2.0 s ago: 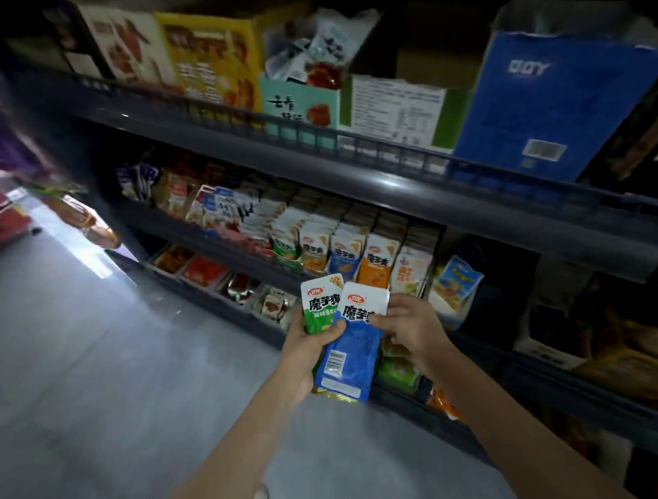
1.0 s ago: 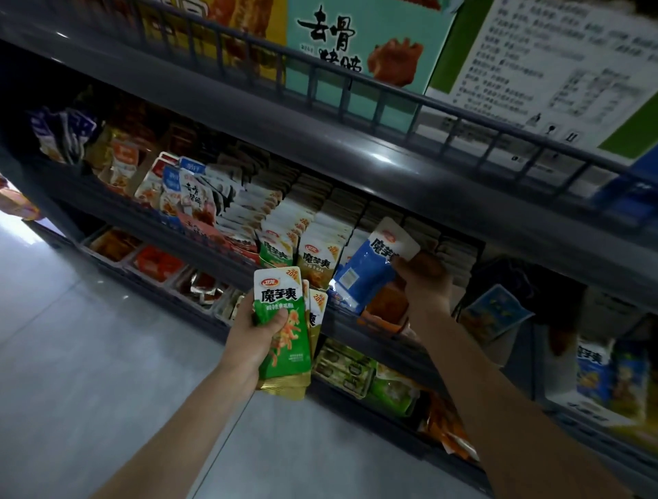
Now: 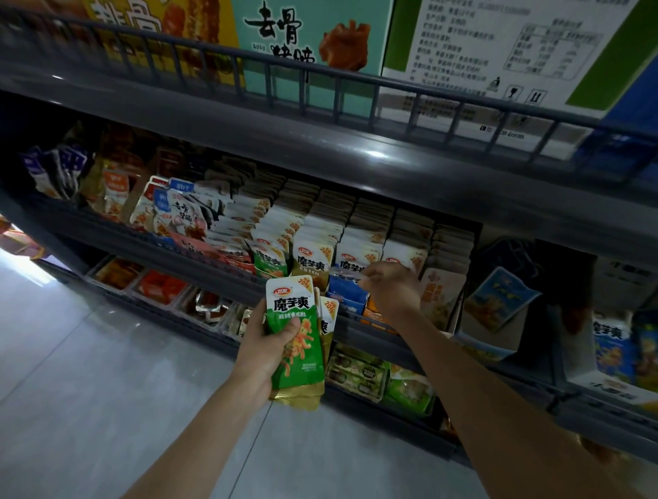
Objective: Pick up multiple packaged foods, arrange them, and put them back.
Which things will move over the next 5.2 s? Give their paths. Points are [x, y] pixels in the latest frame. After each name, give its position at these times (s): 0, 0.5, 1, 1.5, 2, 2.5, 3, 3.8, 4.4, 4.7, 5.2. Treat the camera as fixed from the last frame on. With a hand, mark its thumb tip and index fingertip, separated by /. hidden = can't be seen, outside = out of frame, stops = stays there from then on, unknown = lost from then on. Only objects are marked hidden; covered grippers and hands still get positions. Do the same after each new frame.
green konjac snack packet: [296, 335] [299, 341] [304, 366] [279, 245] [274, 249] [272, 247] [270, 254] [256, 257] [248, 255] stops
red konjac snack packet: hidden [270, 316] [259, 359] [209, 323] [208, 280] [211, 279] [212, 278] [201, 303] [208, 361] [218, 313] [226, 226]
gold konjac snack packet: hidden hidden hidden hidden hidden hidden hidden hidden [189, 324] [188, 338] [161, 289]
gold konjac snack packet: [328, 322] [299, 316] [270, 310] [242, 304] [239, 271] [243, 266] [244, 266] [236, 281] [215, 273] [205, 269] [189, 263]
left hand: [302, 318]/[288, 295] [310, 330]/[293, 295] [270, 348]/[265, 325] [210, 307]/[198, 288] [210, 267]/[203, 245] [214, 267]/[205, 246] [215, 265]/[205, 244] [204, 290]/[190, 261] [198, 331]/[198, 321] [186, 324]/[179, 305] [158, 269]/[148, 252]
right hand: [364, 275]/[359, 272] [325, 293]/[341, 312] [307, 331]/[316, 311] [293, 237]/[297, 231] [292, 238]/[285, 236] [277, 240]/[272, 231] [261, 234]/[267, 233] [245, 245]/[269, 228] [235, 320]/[243, 310] [250, 285]/[256, 273] [246, 208]/[240, 199]

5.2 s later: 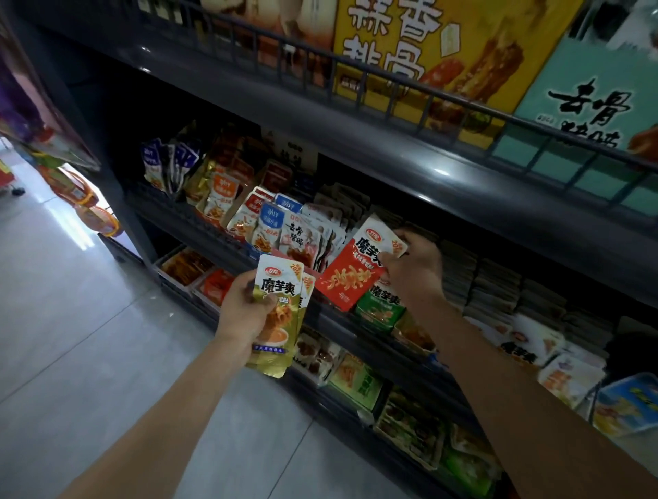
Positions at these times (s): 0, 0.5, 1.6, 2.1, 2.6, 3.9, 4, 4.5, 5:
red konjac snack packet: [359, 264] [359, 258] [353, 266] [349, 276] [351, 270] [342, 277] stops
gold konjac snack packet: [276, 315] [305, 300] [311, 297] [306, 305] [307, 302] [307, 345] [309, 358] [382, 438] [469, 326]
gold konjac snack packet: [306, 292] [336, 285] [337, 284] [332, 290] [333, 284] hidden hidden [359, 380] [378, 395]
left hand: [275, 293]/[269, 272] [307, 284]/[301, 259] [312, 284]/[307, 260] [308, 289]/[301, 267] [308, 288]/[301, 264] [308, 329]/[295, 303] [311, 344]/[296, 313] [363, 401]/[357, 386] [371, 374]/[369, 364]
right hand: [381, 249]/[379, 240] [375, 251]/[372, 235] [361, 259]/[365, 251] [351, 269]/[361, 268] [342, 249]/[362, 253] [316, 314]/[328, 307] [323, 329]/[327, 323] [404, 414]/[404, 393] [491, 332]/[500, 322]

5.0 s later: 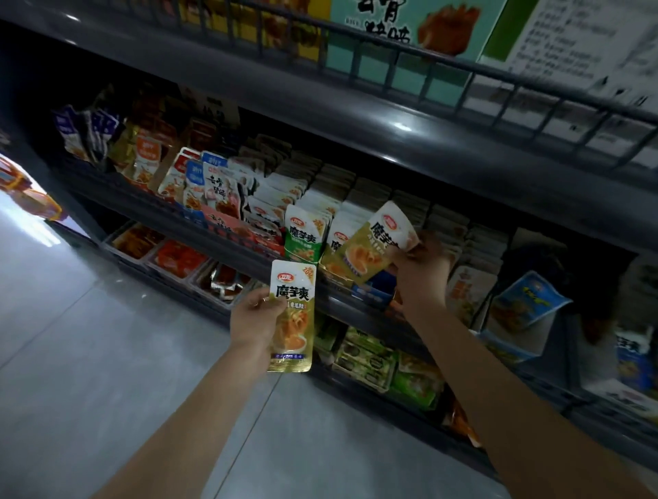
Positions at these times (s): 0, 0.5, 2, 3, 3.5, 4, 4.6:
gold konjac snack packet: [370, 247] [343, 253] hidden hidden hidden hidden hidden
gold konjac snack packet: [291, 316] [299, 298] [349, 242] [346, 251] [337, 245] [337, 245] hidden
blue konjac snack packet: hidden hidden hidden hidden [634, 355] [634, 355] [622, 347]
left hand: [288, 300]/[283, 292] [295, 281]/[293, 272] [314, 221]/[328, 219] [329, 214]/[347, 230] [374, 244]/[384, 245] [483, 315]/[495, 309] [613, 342]/[631, 332]
right hand: [390, 250]/[394, 239] [355, 257]/[351, 251] [373, 231]/[365, 230] [357, 234]/[357, 243] [441, 285]/[437, 289] [564, 309]/[571, 307] [605, 358]/[622, 352]

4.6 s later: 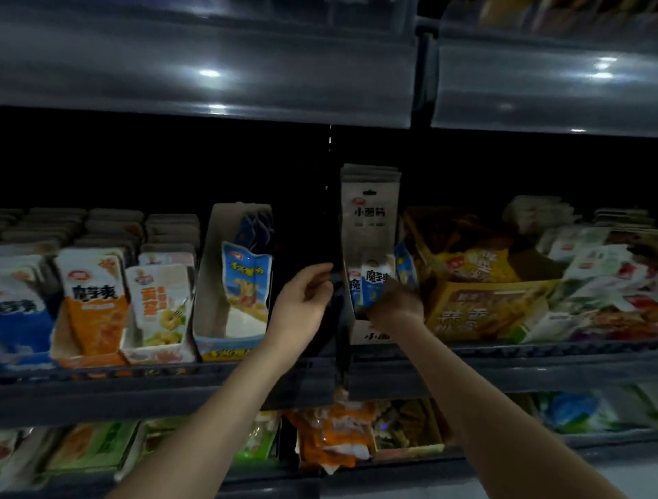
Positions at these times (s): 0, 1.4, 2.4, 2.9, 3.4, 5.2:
blue konjac snack packet: [376, 283] [349, 264] [326, 334] [337, 326] [328, 324] [277, 283]
white vegetable snack packet: hidden [337, 315] [293, 321] [305, 308] [298, 315] [301, 244]
blue and yellow crab stick packet: [405, 268] [405, 268] [401, 278] [398, 286] [408, 290] [326, 314]
left hand: [330, 280]/[337, 261] [335, 251]/[340, 236] [307, 310]/[296, 292] [322, 303]/[310, 284] [312, 298]/[296, 280] [317, 300]/[300, 282]
right hand: [366, 302]/[382, 288] [377, 298]/[374, 262] [412, 313]/[402, 311] [407, 310]/[410, 322] [443, 290]/[435, 299] [364, 279]/[372, 278]

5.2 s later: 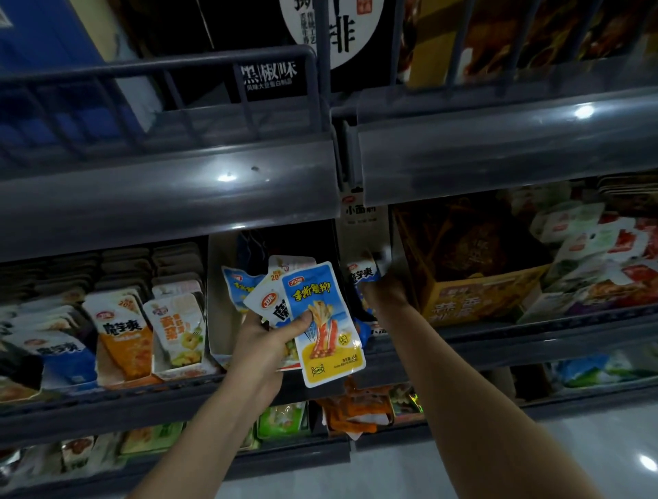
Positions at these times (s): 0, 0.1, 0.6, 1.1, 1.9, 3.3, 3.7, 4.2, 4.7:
blue konjac snack packet: [273, 305] [272, 303] [237, 308] [83, 414] outside outside outside outside outside
white vegetable snack packet: [291, 264] [289, 264] [251, 267] [100, 336] outside outside outside outside outside
blue and yellow crab stick packet: [323, 324] [323, 323] [294, 327] [119, 448] hidden outside outside outside outside
blue konjac snack packet: [363, 282] [363, 281] [373, 274] [204, 450] outside [37, 381] [8, 406] [8, 406] hidden
blue konjac snack packet: hidden hidden hidden [255, 323] outside [23, 446] outside [91, 381] [54, 341]
left hand: [311, 316]/[295, 298] [310, 314]/[295, 296] [281, 319]/[259, 300] [146, 423]/[141, 382] outside outside outside outside outside
right hand: [361, 277]/[366, 278] [359, 281]/[367, 287] [382, 268]/[381, 279] [219, 432]/[227, 427] outside [57, 363]/[77, 333] outside [76, 389]/[92, 379] [39, 346]/[53, 343]

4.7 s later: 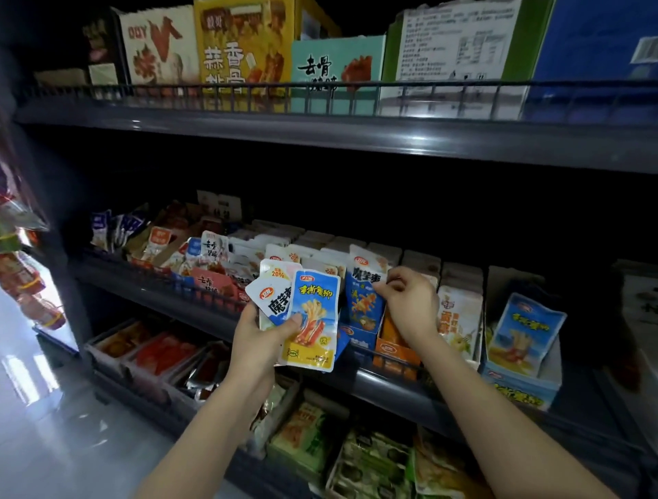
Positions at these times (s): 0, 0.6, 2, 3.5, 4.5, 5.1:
blue konjac snack packet: [272, 298] [285, 295] [179, 451] [473, 341] [448, 390] [370, 279]
white vegetable snack packet: [277, 270] [292, 266] [200, 391] [439, 298] [363, 363] [298, 331]
blue and yellow crab stick packet: [311, 320] [324, 319] outside [519, 334] [528, 338] [528, 338]
blue konjac snack packet: [365, 288] [367, 306] [364, 300] [364, 300] [364, 300] hidden
left hand: [301, 316]/[287, 297] [313, 316]/[296, 295] [214, 491]/[205, 444] [464, 321]/[448, 303] [360, 354]/[369, 351] [296, 326]/[302, 321]
right hand: [375, 280]/[381, 284] [370, 283]/[379, 285] [248, 458]/[282, 396] [521, 319]/[532, 303] [448, 364]/[454, 363] [387, 268]/[387, 263]

